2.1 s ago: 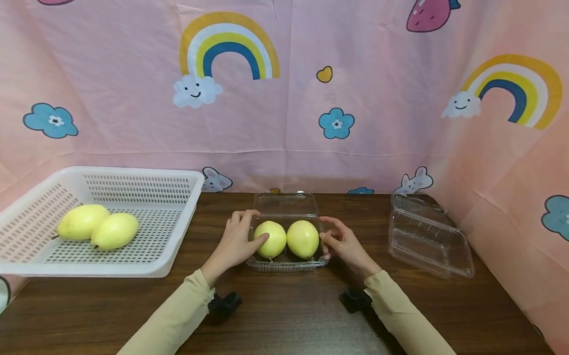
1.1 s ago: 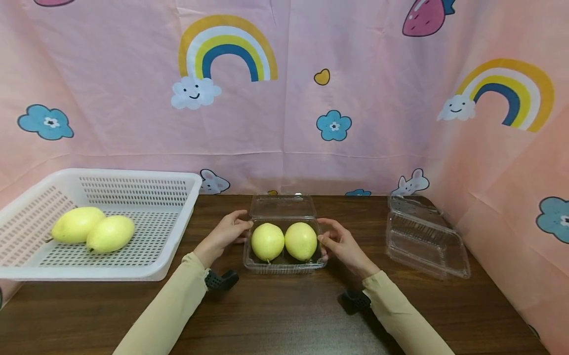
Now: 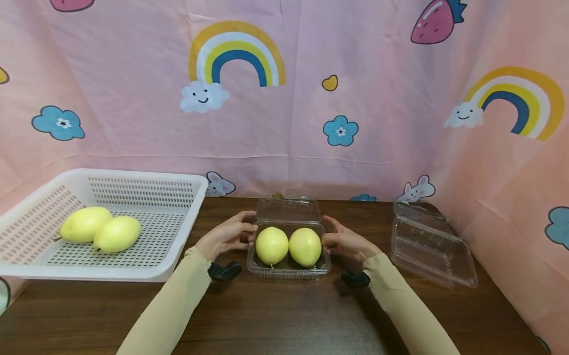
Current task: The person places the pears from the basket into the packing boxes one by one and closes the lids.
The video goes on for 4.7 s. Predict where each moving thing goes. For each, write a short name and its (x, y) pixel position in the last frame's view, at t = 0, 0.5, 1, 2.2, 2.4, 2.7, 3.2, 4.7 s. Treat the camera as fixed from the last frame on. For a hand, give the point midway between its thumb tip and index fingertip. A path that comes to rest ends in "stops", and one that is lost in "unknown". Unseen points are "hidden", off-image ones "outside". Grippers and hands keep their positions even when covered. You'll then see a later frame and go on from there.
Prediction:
left hand: (247, 219) (247, 218) (246, 219) (247, 222) (246, 223) (244, 221) (240, 217) (245, 234)

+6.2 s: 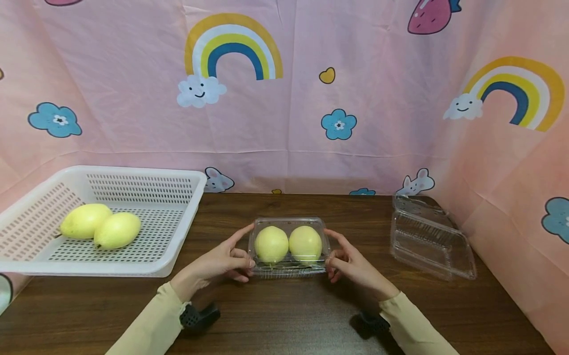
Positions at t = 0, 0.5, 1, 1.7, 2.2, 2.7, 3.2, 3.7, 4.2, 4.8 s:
right hand: (316, 245) (316, 244) (317, 245) (316, 246) (316, 246) (315, 246) (316, 246) (315, 246) (315, 245) (303, 248)

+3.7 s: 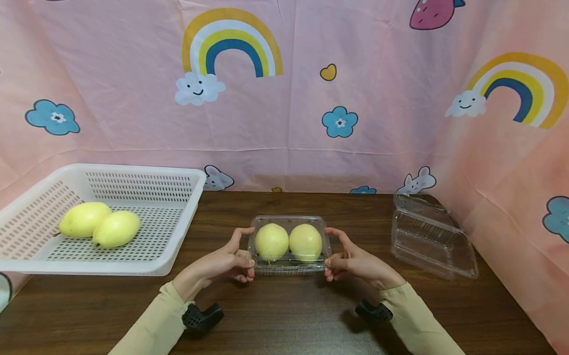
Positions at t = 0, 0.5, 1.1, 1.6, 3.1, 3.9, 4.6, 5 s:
clear plastic clamshell box: (289, 245) (289, 243) (289, 243) (288, 243) (287, 224) (286, 209) (285, 203) (284, 202)
left hand: (246, 243) (246, 242) (256, 244) (263, 243) (265, 225) (264, 207) (265, 200) unknown
right hand: (316, 245) (315, 244) (304, 247) (296, 246) (289, 226) (286, 208) (286, 201) (287, 202)

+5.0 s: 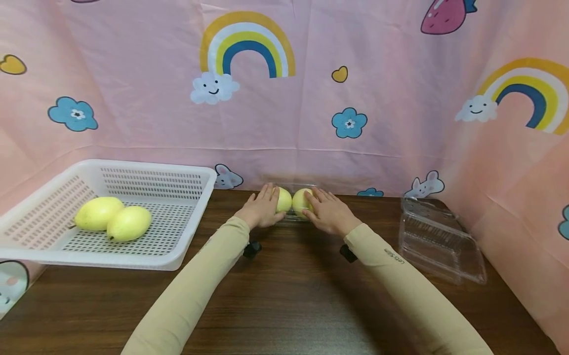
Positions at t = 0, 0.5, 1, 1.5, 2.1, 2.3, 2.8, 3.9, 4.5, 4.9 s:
clear plastic clamshell box: (439, 242) (439, 242) (439, 242) (439, 242) (439, 242) (439, 242) (439, 242) (438, 241) (434, 243) (425, 248)
right hand: (294, 202) (313, 222) (342, 238) (359, 236) (384, 242) (395, 245) (420, 250) (465, 249) (461, 252) (451, 254)

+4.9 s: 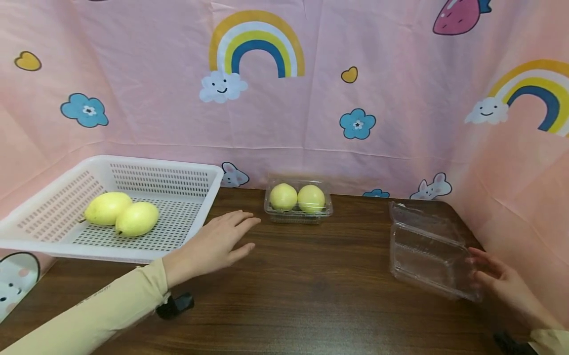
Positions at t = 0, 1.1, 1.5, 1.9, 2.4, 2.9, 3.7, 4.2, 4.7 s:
clear plastic clamshell box: (433, 251) (390, 271) (380, 277) (370, 279) (356, 294) (335, 293) (323, 291) (315, 291) (313, 291)
left hand: (248, 232) (232, 216) (227, 215) (223, 215) (212, 207) (192, 198) (174, 197) (158, 193) (142, 191)
right hand: (459, 258) (416, 269) (406, 272) (398, 277) (388, 287) (365, 283) (350, 284) (346, 285) (344, 285)

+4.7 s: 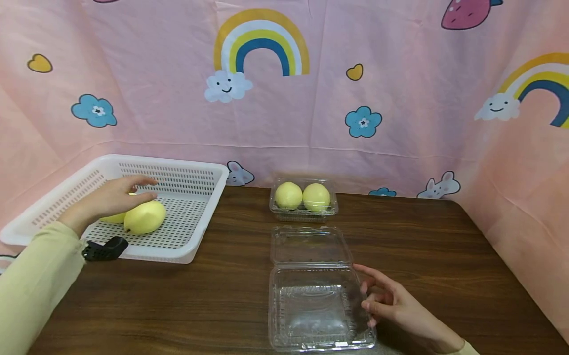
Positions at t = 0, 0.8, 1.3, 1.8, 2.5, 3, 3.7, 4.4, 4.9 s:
yellow pear: (145, 217) (145, 217) (145, 217) (145, 217) (154, 217) (161, 207) (170, 197) (195, 192) (207, 190)

